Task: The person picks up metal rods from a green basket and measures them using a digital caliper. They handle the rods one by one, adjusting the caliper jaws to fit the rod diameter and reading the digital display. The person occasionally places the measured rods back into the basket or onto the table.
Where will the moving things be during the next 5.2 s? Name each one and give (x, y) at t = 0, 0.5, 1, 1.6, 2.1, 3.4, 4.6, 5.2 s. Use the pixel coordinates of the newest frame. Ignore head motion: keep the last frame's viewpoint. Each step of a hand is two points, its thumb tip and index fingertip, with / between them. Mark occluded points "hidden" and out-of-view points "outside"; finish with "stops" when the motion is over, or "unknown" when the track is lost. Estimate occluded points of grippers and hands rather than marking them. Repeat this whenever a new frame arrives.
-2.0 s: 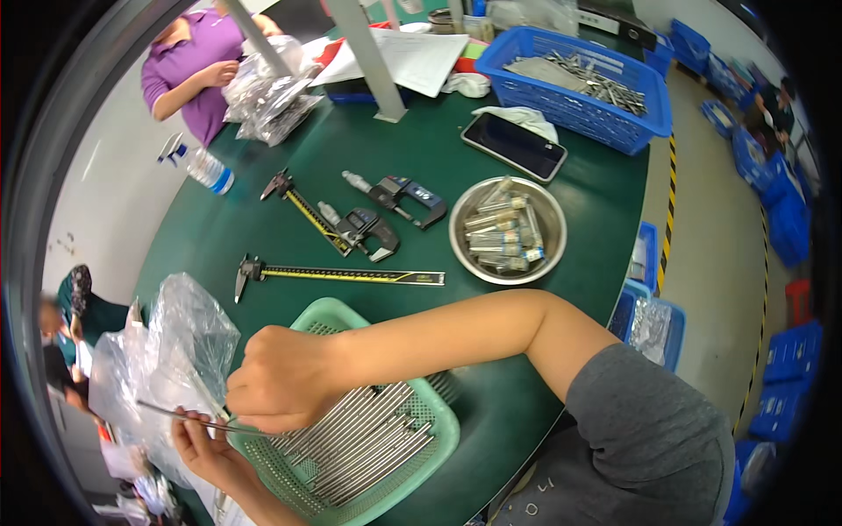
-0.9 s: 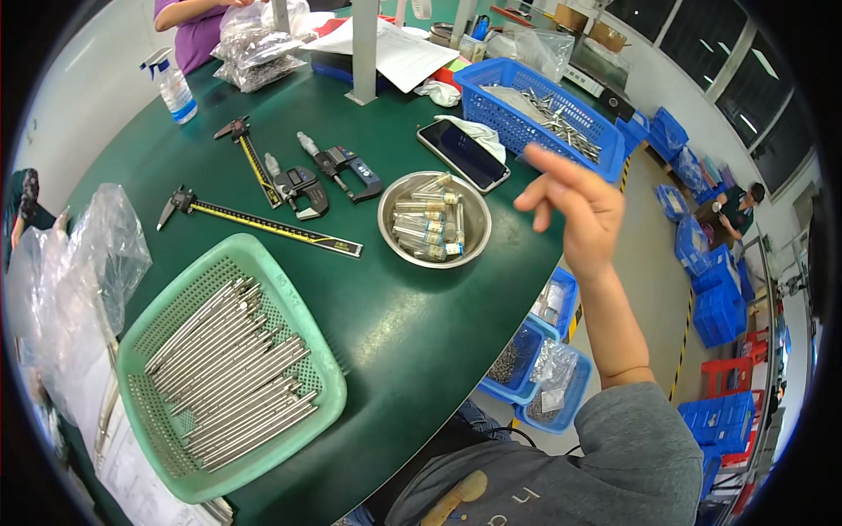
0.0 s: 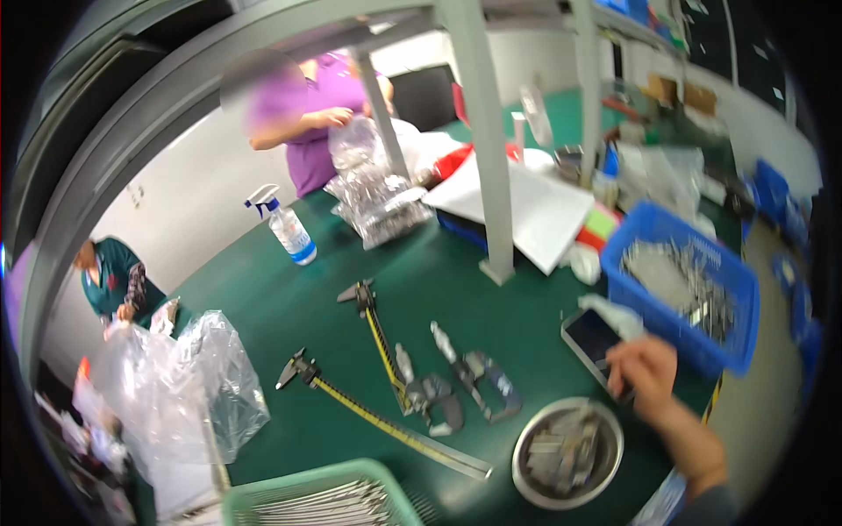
steel bowl of small tubes: (567, 452) (567, 452) (567, 452) (567, 452) (567, 452) (567, 452) (567, 452) (573, 424)
thin metal pin gauge: (601, 360) (596, 379) (569, 380) (569, 371) hidden hidden hidden hidden
small clear capped tube: (566, 412) (566, 412) (562, 402) (564, 393) hidden (301, 518) hidden (592, 461)
left hand: (443, 507)/(453, 475) (475, 444)/(491, 408) (545, 417)/(556, 396) (552, 408)/(552, 397) (598, 425)/(592, 410) (312, 520)/(304, 510) (310, 522)/(280, 488) outside/(361, 522)
right hand: (626, 360)/(614, 362) (615, 383)/(602, 373) (581, 402)/(581, 388) (588, 391)/(582, 381) (614, 406)/(619, 384) (288, 521)/(302, 514) (303, 525)/(311, 512) (620, 442)/(621, 427)

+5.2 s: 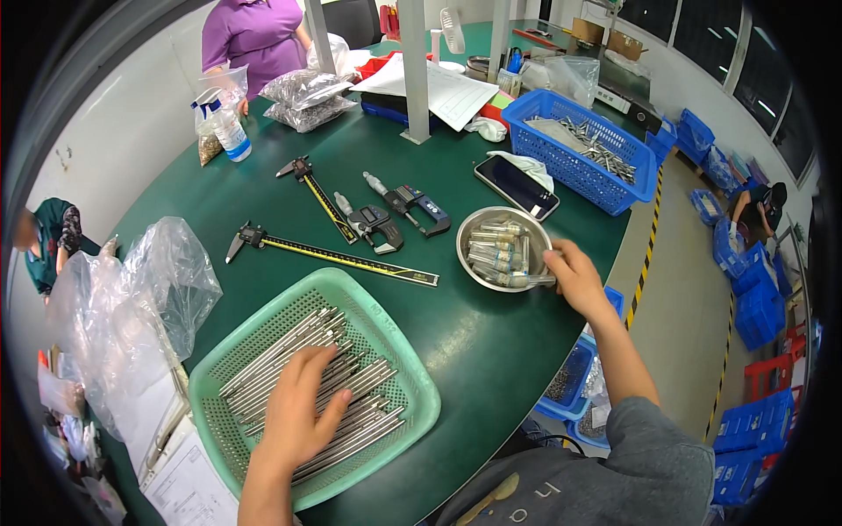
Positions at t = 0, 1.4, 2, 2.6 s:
steel bowl of small tubes: (504, 249) (451, 141) stops
left hand: (346, 395)/(331, 353) (338, 397)/(332, 370) stops
right hand: (551, 255)/(548, 248) (515, 187)/(525, 172) (510, 197)/(530, 174) (511, 198)/(533, 172)

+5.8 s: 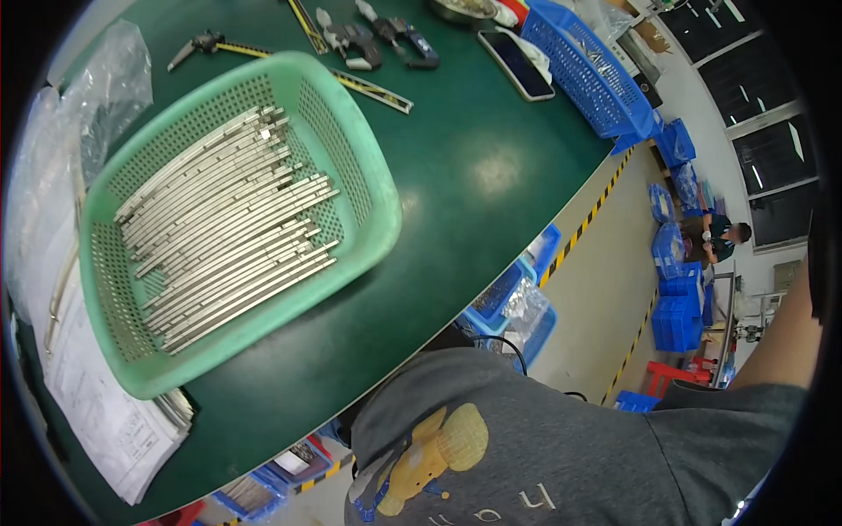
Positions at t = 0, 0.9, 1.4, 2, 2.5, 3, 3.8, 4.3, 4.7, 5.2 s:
right hand: (710, 65)/(706, 53) (698, 134)/(696, 131) unknown

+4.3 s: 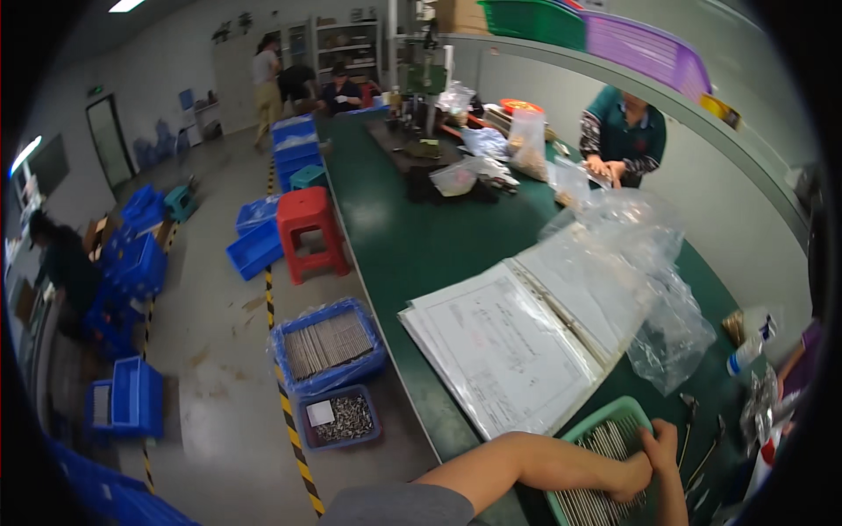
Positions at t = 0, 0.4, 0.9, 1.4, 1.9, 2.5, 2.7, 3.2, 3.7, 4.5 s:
blue digital micrometer: (693, 506) (693, 506) (693, 506) (685, 515) (681, 512) (700, 492) (672, 450) (647, 466) (643, 469) (672, 470)
left hand: (625, 492)/(629, 482) (620, 481)/(631, 465) (629, 477)/(632, 464) (636, 466)/(631, 462) (635, 468)/(632, 464) (672, 453)/(678, 447) (677, 400)/(680, 405) (685, 431)/(677, 434) (683, 435)/(678, 435) (685, 438)/(680, 448)
right hand: (642, 431)/(652, 435) (630, 420)/(639, 416) (676, 514)/(676, 514) outside outside (715, 490)/(702, 492) (700, 445)/(678, 453) (672, 456)/(650, 459) (665, 460)/(649, 465) (692, 471)/(685, 452)

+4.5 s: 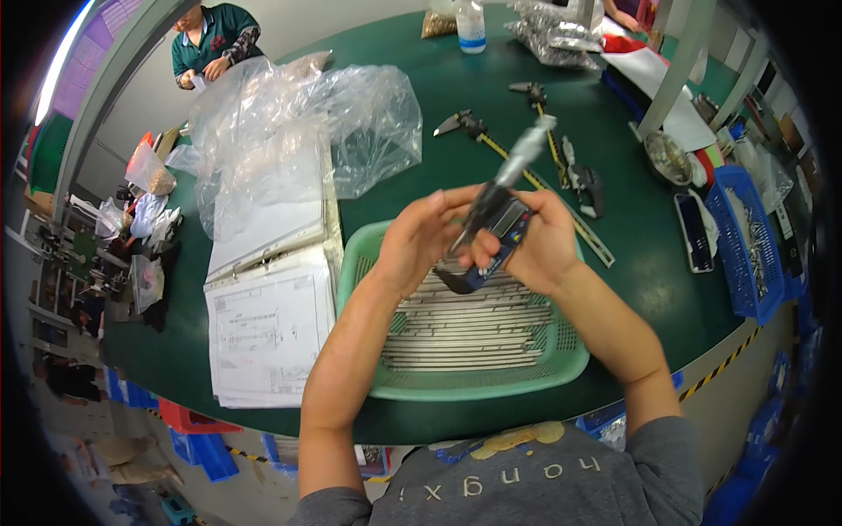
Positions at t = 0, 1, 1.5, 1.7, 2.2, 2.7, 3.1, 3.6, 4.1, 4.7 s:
blue digital micrometer: (497, 221) (479, 191) (475, 194) (471, 191) (476, 194) (472, 192) (470, 190) (475, 195) (474, 189) (461, 192)
left hand: (445, 201)/(477, 194) (406, 208)/(436, 206) (406, 208)/(437, 207) (402, 208)/(433, 205) (406, 209)/(437, 208) (399, 208)/(430, 208) (398, 208)/(428, 206) (401, 210)/(432, 208) (393, 208)/(423, 207) (375, 208)/(400, 208)
right hand: (521, 196)/(476, 201) (573, 175)/(574, 175) (572, 185)/(577, 183) (573, 189)/(578, 186) (571, 193)/(573, 190) (562, 190)/(566, 177) (561, 195)/(569, 186) (566, 196)/(569, 195) (564, 200)/(572, 183) (553, 195)/(560, 192)

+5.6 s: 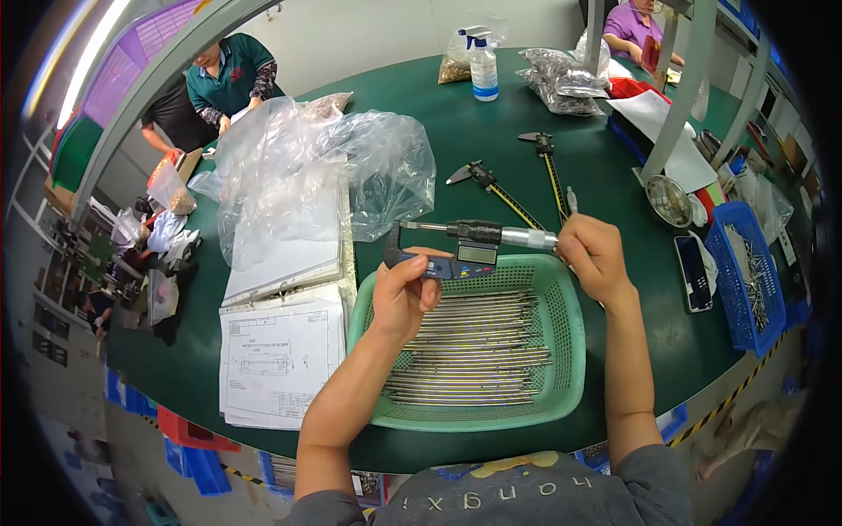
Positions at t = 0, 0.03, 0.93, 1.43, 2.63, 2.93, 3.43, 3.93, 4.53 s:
blue digital micrometer: (476, 246) (475, 246) (516, 255) (517, 254) (520, 258) (520, 257) (513, 260) (516, 259) (534, 271)
left hand: (412, 254)/(441, 255) (413, 254)/(441, 255) (494, 310)/(503, 284) (499, 313)/(508, 294) (502, 319)/(513, 307) (500, 319)/(512, 305) (496, 319)/(506, 313) (484, 316)/(502, 309) (499, 330)/(515, 317)
right hand: (557, 250)/(564, 241) (557, 251)/(565, 242) (531, 285)/(514, 238) (533, 286)/(511, 244) (552, 274)/(516, 254) (552, 275)/(516, 254) (538, 268)/(516, 259) (566, 219)/(560, 220) (583, 221)/(581, 237)

